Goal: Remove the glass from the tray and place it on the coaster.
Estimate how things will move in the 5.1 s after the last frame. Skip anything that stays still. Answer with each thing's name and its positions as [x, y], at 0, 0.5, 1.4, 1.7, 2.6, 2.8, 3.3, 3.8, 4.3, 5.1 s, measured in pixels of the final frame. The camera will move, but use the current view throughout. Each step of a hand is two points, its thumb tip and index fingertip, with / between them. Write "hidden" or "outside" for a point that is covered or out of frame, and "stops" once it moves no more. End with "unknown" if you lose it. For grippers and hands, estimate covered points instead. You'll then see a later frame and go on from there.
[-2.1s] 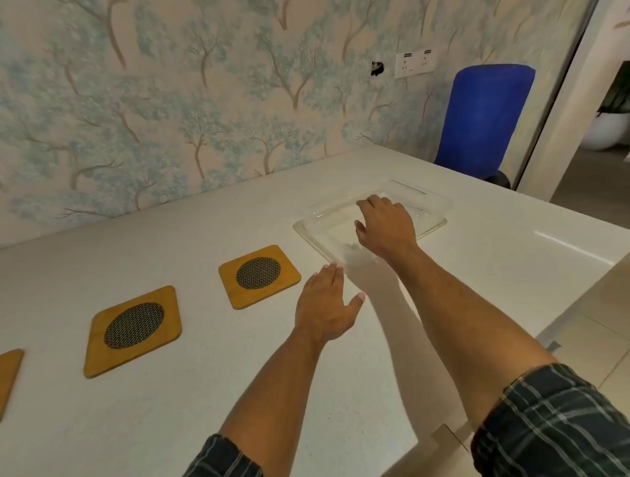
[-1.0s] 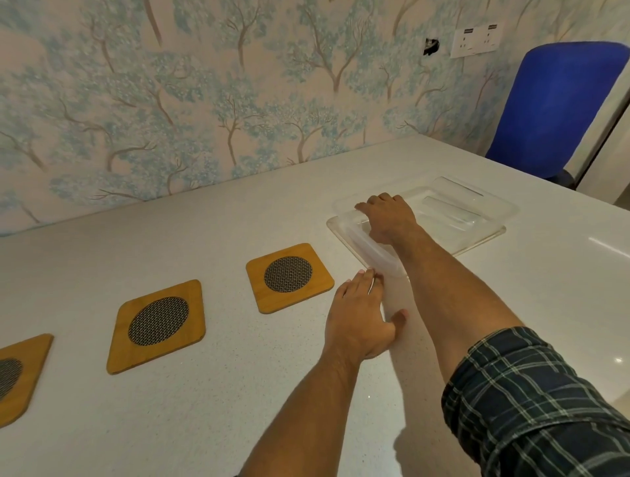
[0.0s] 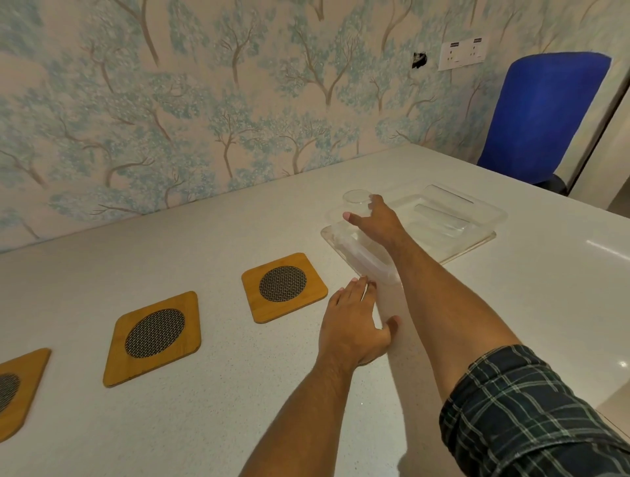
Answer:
clear plastic glass: hidden [419, 231] [419, 233] [418, 233] [404, 205] [399, 204] stops
clear plastic glass: [440, 218] [440, 218] [440, 218] [440, 218] [440, 218] [440, 218] [440, 218] [440, 218] [436, 211] [439, 191]
right hand: [345, 212]/[373, 196] [417, 223]/[439, 212] [418, 240]/[433, 215] [413, 243]/[431, 216] [394, 202]/[419, 184] [395, 200]/[405, 185] [415, 213]/[427, 169] [433, 221]/[452, 188] [431, 224]/[452, 206] [434, 185]/[445, 172]

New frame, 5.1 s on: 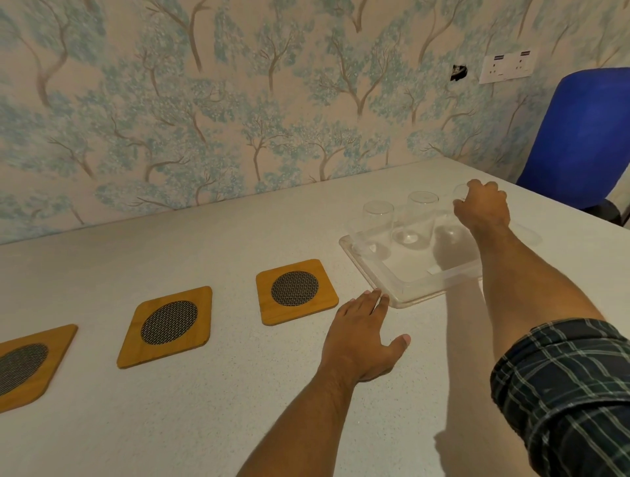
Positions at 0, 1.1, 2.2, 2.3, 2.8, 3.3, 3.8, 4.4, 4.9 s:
clear plastic glass: [376, 229] [376, 229] [373, 227] [373, 226] [382, 224] [368, 214] [260, 237] [26, 327] outside
left hand: [406, 333]/[383, 291] [404, 332]/[383, 292] [402, 336]/[382, 293] [403, 336]/[382, 293] [401, 338]/[381, 301] [350, 352]/[332, 310] [197, 377]/[174, 331] outside outside
right hand: [460, 202]/[474, 188] [434, 183]/[445, 167] [363, 231]/[374, 206] [364, 231]/[375, 203] [373, 233]/[394, 200] [356, 219]/[382, 181] [240, 249]/[269, 204] outside/[28, 271] outside

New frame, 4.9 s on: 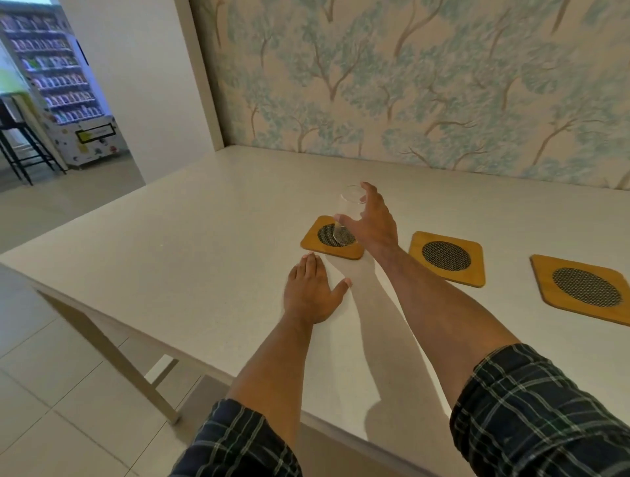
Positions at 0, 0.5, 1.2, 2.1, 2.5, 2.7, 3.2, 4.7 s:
clear plastic glass: [348, 214] [335, 213] stops
left hand: [346, 278]/[313, 253] [346, 277]/[314, 254] [346, 277]/[315, 254] [515, 311]/[499, 270] outside outside outside outside
right hand: [334, 216]/[361, 185] [322, 216]/[344, 186] [321, 221]/[358, 183] [530, 254]/[541, 238] outside outside outside outside

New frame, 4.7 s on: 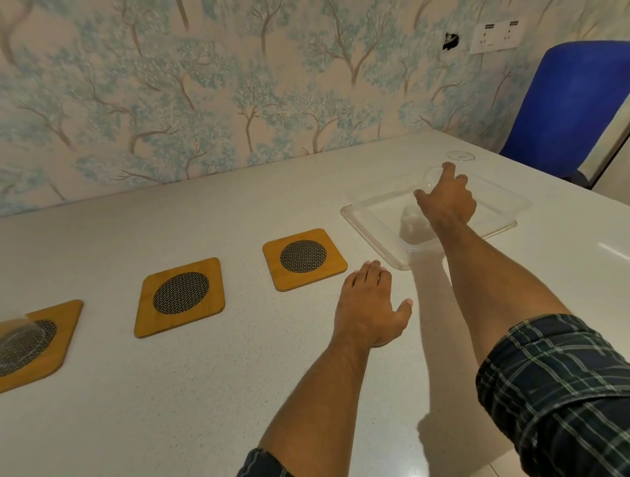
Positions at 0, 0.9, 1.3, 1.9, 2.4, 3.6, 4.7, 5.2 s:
clear plastic glass: [430, 190] [415, 180] [307, 208] [171, 257] [169, 268] stops
left hand: [407, 298]/[382, 266] [372, 306]/[353, 277] [273, 322]/[250, 288] [226, 368]/[190, 324] [228, 368]/[192, 325] [263, 333]/[242, 310] [417, 293]/[378, 252] [418, 293]/[379, 252]
right hand: [417, 193]/[447, 170] [391, 184]/[434, 158] [276, 210]/[314, 179] [135, 259]/[179, 215] [131, 273]/[172, 222] [303, 229]/[312, 205] [453, 199]/[467, 171] [437, 179]/[440, 152]

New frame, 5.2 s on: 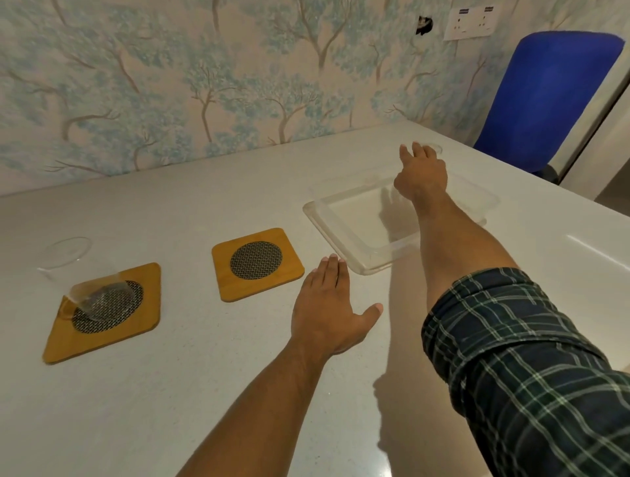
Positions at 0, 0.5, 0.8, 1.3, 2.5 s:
clear plastic glass: [425, 165] [417, 169] [414, 167] [410, 169] [260, 230]
left hand: [377, 301]/[339, 255] [378, 302]/[339, 256] [378, 301]/[340, 256] [377, 301]/[339, 256] [279, 337]/[249, 294]
right hand: [404, 174]/[408, 144] [406, 168]/[418, 157] [409, 172]/[420, 155] [399, 173]/[409, 154] [237, 217]/[258, 187]

